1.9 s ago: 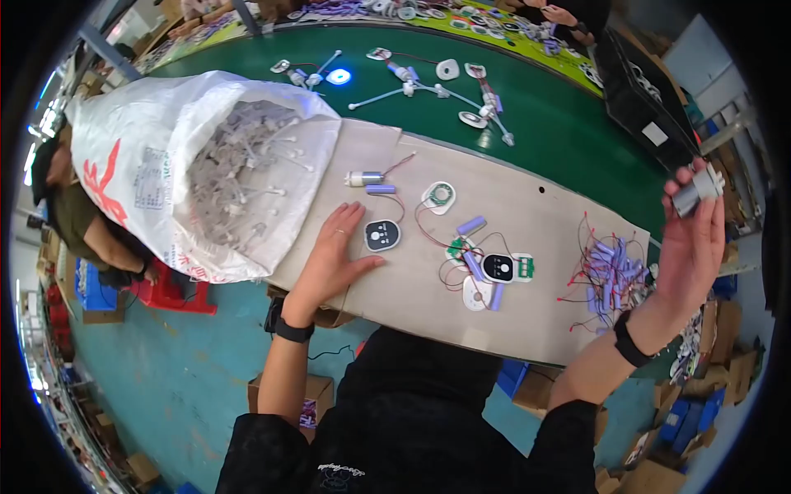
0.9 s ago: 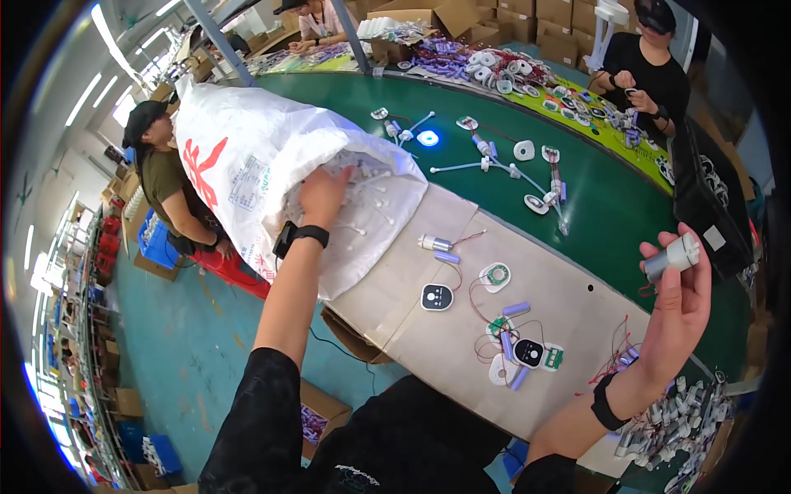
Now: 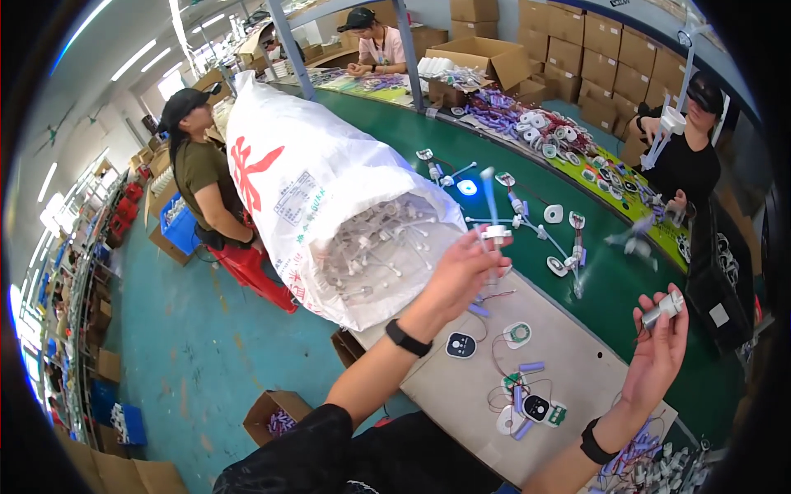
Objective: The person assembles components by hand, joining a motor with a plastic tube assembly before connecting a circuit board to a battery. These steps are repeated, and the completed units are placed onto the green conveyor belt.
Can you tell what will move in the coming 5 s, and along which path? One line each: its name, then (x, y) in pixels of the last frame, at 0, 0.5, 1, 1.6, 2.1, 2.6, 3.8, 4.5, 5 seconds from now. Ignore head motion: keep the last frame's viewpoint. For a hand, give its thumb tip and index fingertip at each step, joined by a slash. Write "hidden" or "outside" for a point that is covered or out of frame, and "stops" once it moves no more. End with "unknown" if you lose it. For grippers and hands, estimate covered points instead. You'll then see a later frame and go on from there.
silver pump motor with white head: (661, 310) (635, 300) (616, 292) (611, 294) (606, 300) (607, 303) (690, 361) (690, 371) (694, 357)
clear tube assembly with white valve: (496, 233) (598, 282) (586, 295) (589, 296) (587, 304) (588, 311) (663, 363) (670, 370) (666, 360)
left hand: (493, 249)/(494, 237) (590, 280)/(598, 269) (591, 284)/(595, 278) (593, 286)/(596, 280) (598, 293)/(600, 286) (594, 300)/(594, 294) (591, 293)/(586, 277) (599, 227)/(604, 217) (485, 301)/(494, 288)
right hand: (668, 313)/(671, 286) (638, 301)/(639, 282) (608, 303)/(623, 281) (603, 306)/(617, 282) (607, 312)/(614, 287) (607, 315)/(613, 293) (729, 347)/(726, 334) (725, 368)/(726, 357) (729, 360)/(732, 348)

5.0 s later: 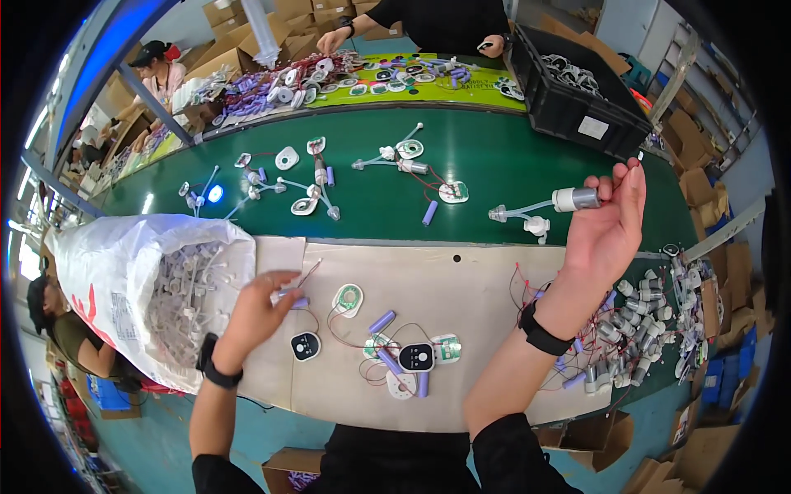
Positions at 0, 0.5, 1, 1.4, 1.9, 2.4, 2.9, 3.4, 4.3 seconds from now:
silver pump motor with white head: (576, 199) (578, 185) (535, 182) (543, 173) (519, 180) (505, 187) hidden hidden hidden
clear tube assembly with white valve: (535, 225) (515, 233) (458, 249) (470, 243) (466, 246) (485, 226) hidden hidden hidden
black-faced circuit panel with battery: (305, 346) (305, 346) (297, 344) (292, 343) (259, 257) (380, 177) (380, 197) (387, 196) (390, 197)
left hand: (294, 294)/(294, 276) (313, 357)/(302, 323) (306, 308)/(296, 286) (301, 344)/(294, 322) (243, 228)/(267, 231) (389, 157)/(388, 168) (369, 192)/(377, 184) (377, 195)/(380, 178) (379, 196)/(381, 176)
right hand: (635, 176)/(631, 158) (642, 174)/(636, 147) (601, 163)/(595, 139) (603, 156)/(590, 128) (556, 147)/(547, 128) (487, 146)/(488, 136) (417, 190)/(418, 185) (402, 196)/(402, 189) (397, 203)/(394, 193)

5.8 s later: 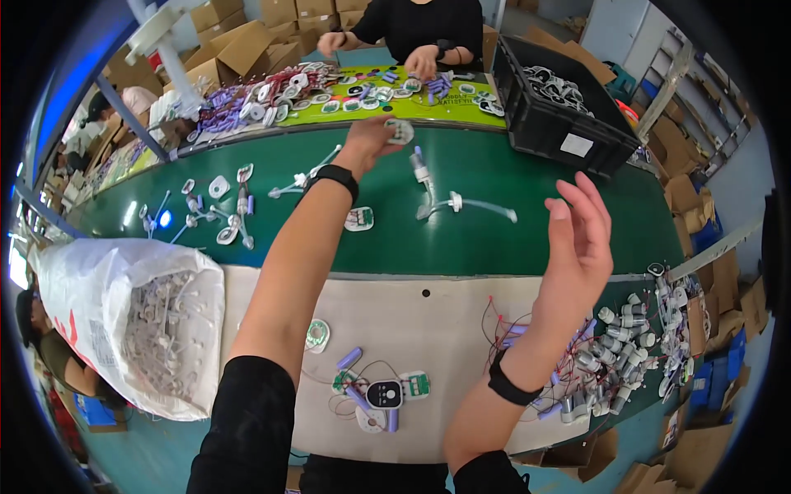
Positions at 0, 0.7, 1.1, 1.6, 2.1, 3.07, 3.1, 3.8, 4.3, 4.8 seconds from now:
silver pump motor with white head: (419, 169) (381, 178) stops
clear tube assembly with white valve: (455, 201) (404, 187) stops
black-faced circuit panel with battery: (398, 131) (342, 169) stops
silver pump motor with white head: hidden hidden hidden hidden (669, 349) (607, 253) (603, 252) (431, 229) (423, 229) (417, 231)
clear tube assembly with white valve: hidden hidden hidden hidden hidden (161, 328) (160, 326) (384, 255) (381, 265) (373, 273)
left hand: (395, 129)/(397, 117) (254, 328)/(248, 302) (268, 382)/(250, 356) (269, 384)/(257, 361) (265, 383)/(255, 362) (167, 340)/(159, 324) (165, 336)/(160, 318) (374, 241)/(386, 236) (380, 253)/(381, 241) (375, 249)/(379, 239)
right hand: (558, 203)/(561, 185) (580, 277)/(603, 229) (625, 356)/(627, 335) (588, 358)/(591, 336) (671, 353)/(671, 324) (638, 277)/(628, 218) (633, 272)/(620, 214) (436, 220)/(435, 207) (427, 225)/(423, 215) (425, 224)/(415, 220)

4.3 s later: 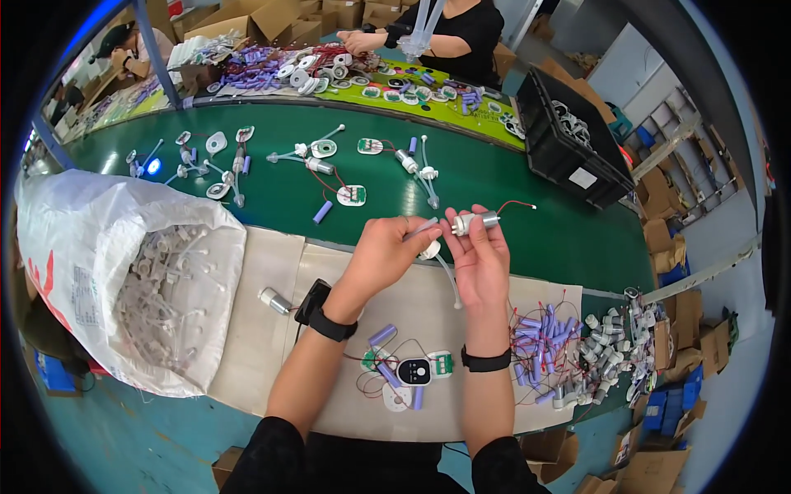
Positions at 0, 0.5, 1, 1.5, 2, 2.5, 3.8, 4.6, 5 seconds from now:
silver pump motor with white head: (475, 222) (473, 223) (467, 227) (513, 232) (525, 266) (515, 268) hidden hidden hidden
clear tube assembly with white valve: (429, 248) (425, 254) (424, 254) (453, 238) (492, 270) (481, 272) hidden (489, 276) (487, 275)
black-faced circuit panel with battery: (414, 372) (414, 372) (414, 372) (414, 372) (414, 367) (332, 299) (396, 199) (404, 209) (408, 206)
white panel with rectangular green board: (440, 364) (440, 364) (440, 364) (440, 364) (440, 364) (420, 362) (410, 308) stops
white panel with round green board: (349, 305) (349, 305) (349, 305) (349, 305) (349, 305) (349, 305) (391, 282) stops
left hand: (433, 237)/(429, 226) (434, 232)/(433, 224) (435, 234)/(435, 223) (443, 249)/(443, 218) (414, 382)/(417, 364) (322, 300)/(331, 296) (386, 194)/(388, 192) (407, 205)/(406, 205) (402, 203)/(401, 191)
right hand: (481, 219)/(475, 210) (482, 218)/(471, 213) (467, 222)/(463, 214) (516, 216)/(524, 188) (543, 211)/(521, 203) (538, 205)/(519, 190) (429, 208)/(425, 207) (418, 210)/(418, 205) (425, 210)/(426, 203)

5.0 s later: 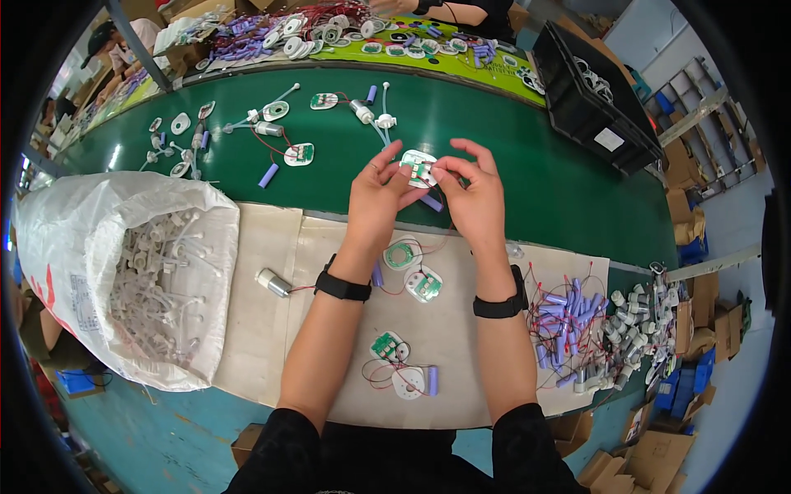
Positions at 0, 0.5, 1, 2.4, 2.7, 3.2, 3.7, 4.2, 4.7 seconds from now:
black-faced circuit panel with battery: (418, 169) (421, 168) (420, 169) (357, 121) stops
silver pump motor with white head: hidden hidden hidden hidden hidden hidden (693, 298) (626, 281) (566, 190)
clear tube assembly with white valve: hidden hidden hidden hidden hidden hidden hidden (171, 311) (362, 192)
left hand: (411, 166)/(410, 152) (413, 167)/(411, 153) (413, 169)/(414, 152) (367, 223)/(369, 199) (297, 336)/(296, 312) (282, 349)/(283, 329) (157, 301)/(154, 285) (175, 319)/(167, 300) (353, 211)/(358, 166)
right hand: (438, 172)/(438, 165) (434, 174)/(432, 167) (432, 176)/(430, 168) (591, 195)/(593, 179) (610, 299)/(612, 283) (620, 318)/(634, 308) (696, 297)/(697, 276) (627, 284)/(650, 220) (572, 193)/(563, 154)

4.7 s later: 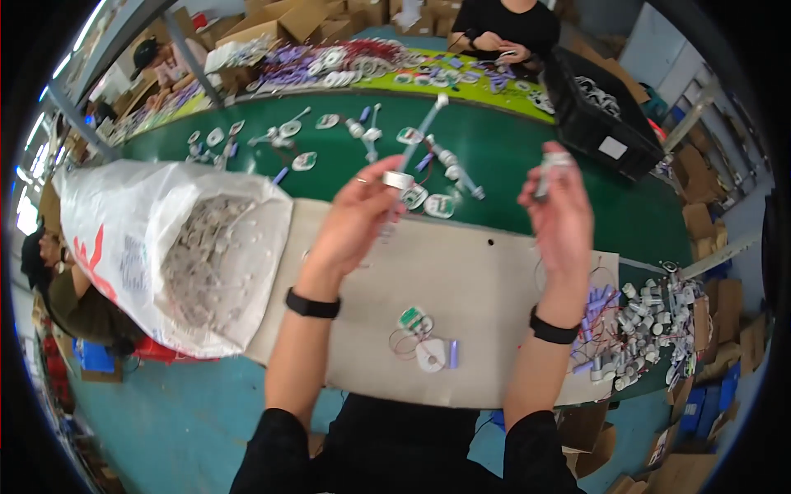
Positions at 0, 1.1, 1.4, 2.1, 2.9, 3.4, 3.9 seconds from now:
silver pump motor with white head: (551, 173) (487, 188) (488, 188) (482, 190) (490, 199) (474, 175) (543, 185)
clear tube assembly with white valve: (398, 180) (434, 176) (434, 177) (436, 183) (444, 190) (429, 179) (515, 196)
left hand: (391, 192)/(396, 163) (458, 184)/(451, 169) (454, 183)/(451, 179) (460, 187)/(459, 184) (468, 200)/(466, 192) (456, 172)/(456, 171) (423, 192)/(413, 176)
right hand: (554, 172)/(548, 147) (478, 193)/(476, 173) (481, 191)/(481, 172) (477, 191)/(473, 176) (482, 213)/(482, 187) (514, 178)/(502, 182) (585, 152)/(573, 155)

